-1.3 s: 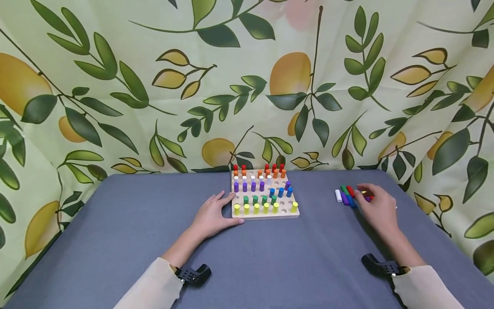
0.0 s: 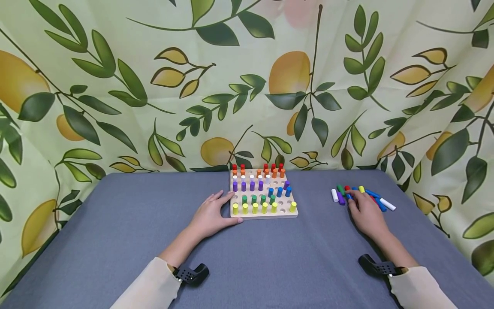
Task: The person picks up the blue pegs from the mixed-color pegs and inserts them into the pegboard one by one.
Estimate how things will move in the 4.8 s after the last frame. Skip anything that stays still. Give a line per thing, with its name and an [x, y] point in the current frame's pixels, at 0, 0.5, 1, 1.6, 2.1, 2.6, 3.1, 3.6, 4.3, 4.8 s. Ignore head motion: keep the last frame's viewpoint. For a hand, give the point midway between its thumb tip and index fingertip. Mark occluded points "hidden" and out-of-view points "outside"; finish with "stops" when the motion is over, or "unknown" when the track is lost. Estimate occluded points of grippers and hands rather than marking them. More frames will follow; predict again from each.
blue peg: [349, 197] [348, 193] [313, 172] [273, 164] [266, 179] [265, 186] [263, 188] stops
right hand: [353, 197] [350, 192] [316, 167] [275, 159] [268, 177] [267, 185] [265, 189] [264, 191] [265, 191] [274, 181]

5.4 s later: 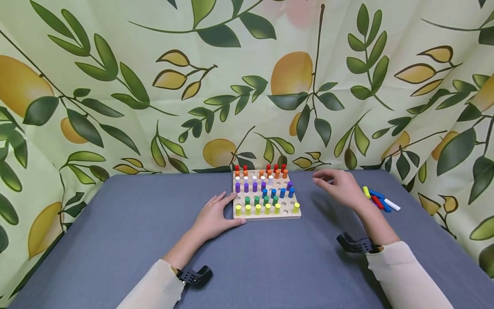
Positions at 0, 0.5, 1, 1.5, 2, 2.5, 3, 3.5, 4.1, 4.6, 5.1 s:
blue peg: [359, 193] [359, 193] [359, 193] [359, 193] [358, 194] [354, 195] [355, 192] [355, 190] [356, 192] [356, 188] [350, 179]
right hand: [317, 179] [349, 175] [361, 190] [361, 195] [361, 196] [357, 194] [358, 190] [362, 184] [362, 184] [360, 184] [356, 175]

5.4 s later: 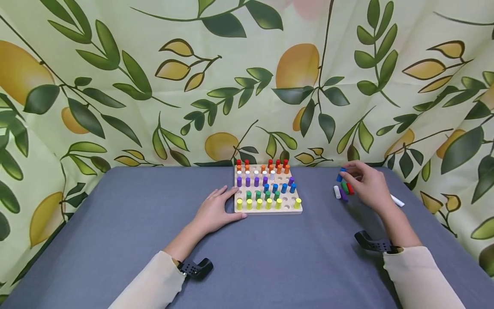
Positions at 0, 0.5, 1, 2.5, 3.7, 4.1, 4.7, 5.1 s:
blue peg: [340, 174] [309, 171] [272, 169] [258, 186] stops
right hand: [346, 171] [311, 167] [273, 167] [258, 186] [259, 190] [265, 181] [303, 169] [335, 175]

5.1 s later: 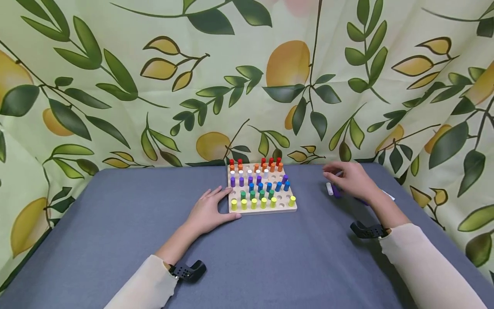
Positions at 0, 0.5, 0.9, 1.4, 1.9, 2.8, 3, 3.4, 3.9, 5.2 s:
blue peg: [369, 186] [369, 186] [369, 186] [366, 184] [364, 181] [309, 162] [292, 163] [272, 163] [248, 161] [241, 180]
right hand: [327, 172] [363, 174] [373, 178] [370, 182] [367, 179] [313, 161] [295, 160] [275, 156] [250, 156] [241, 177]

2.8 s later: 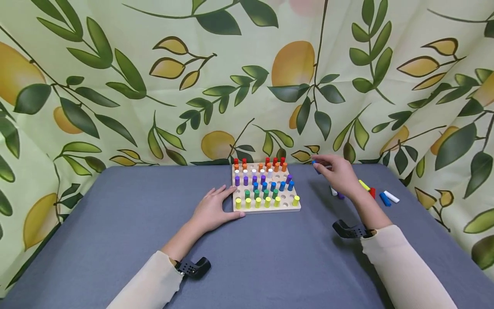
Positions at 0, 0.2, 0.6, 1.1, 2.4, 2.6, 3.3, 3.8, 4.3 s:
blue peg: [314, 161] [297, 162] [277, 162] [253, 160] [245, 179] [246, 180] [246, 185] stops
right hand: [317, 161] [299, 159] [279, 156] [255, 155] [246, 176] [246, 176] [246, 183] stops

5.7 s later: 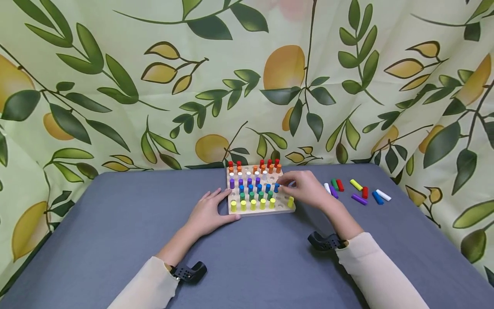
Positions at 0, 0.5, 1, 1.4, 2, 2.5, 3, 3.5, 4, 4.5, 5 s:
blue peg: [377, 197] [377, 197] [377, 197] [377, 197] [373, 195] [370, 195] [371, 193] [354, 182] [302, 169] [252, 168] [230, 177]
right hand: [281, 189] [336, 185] [368, 188] [378, 192] [378, 197] [375, 195] [378, 194] [357, 179] [303, 167] [252, 167] [229, 174]

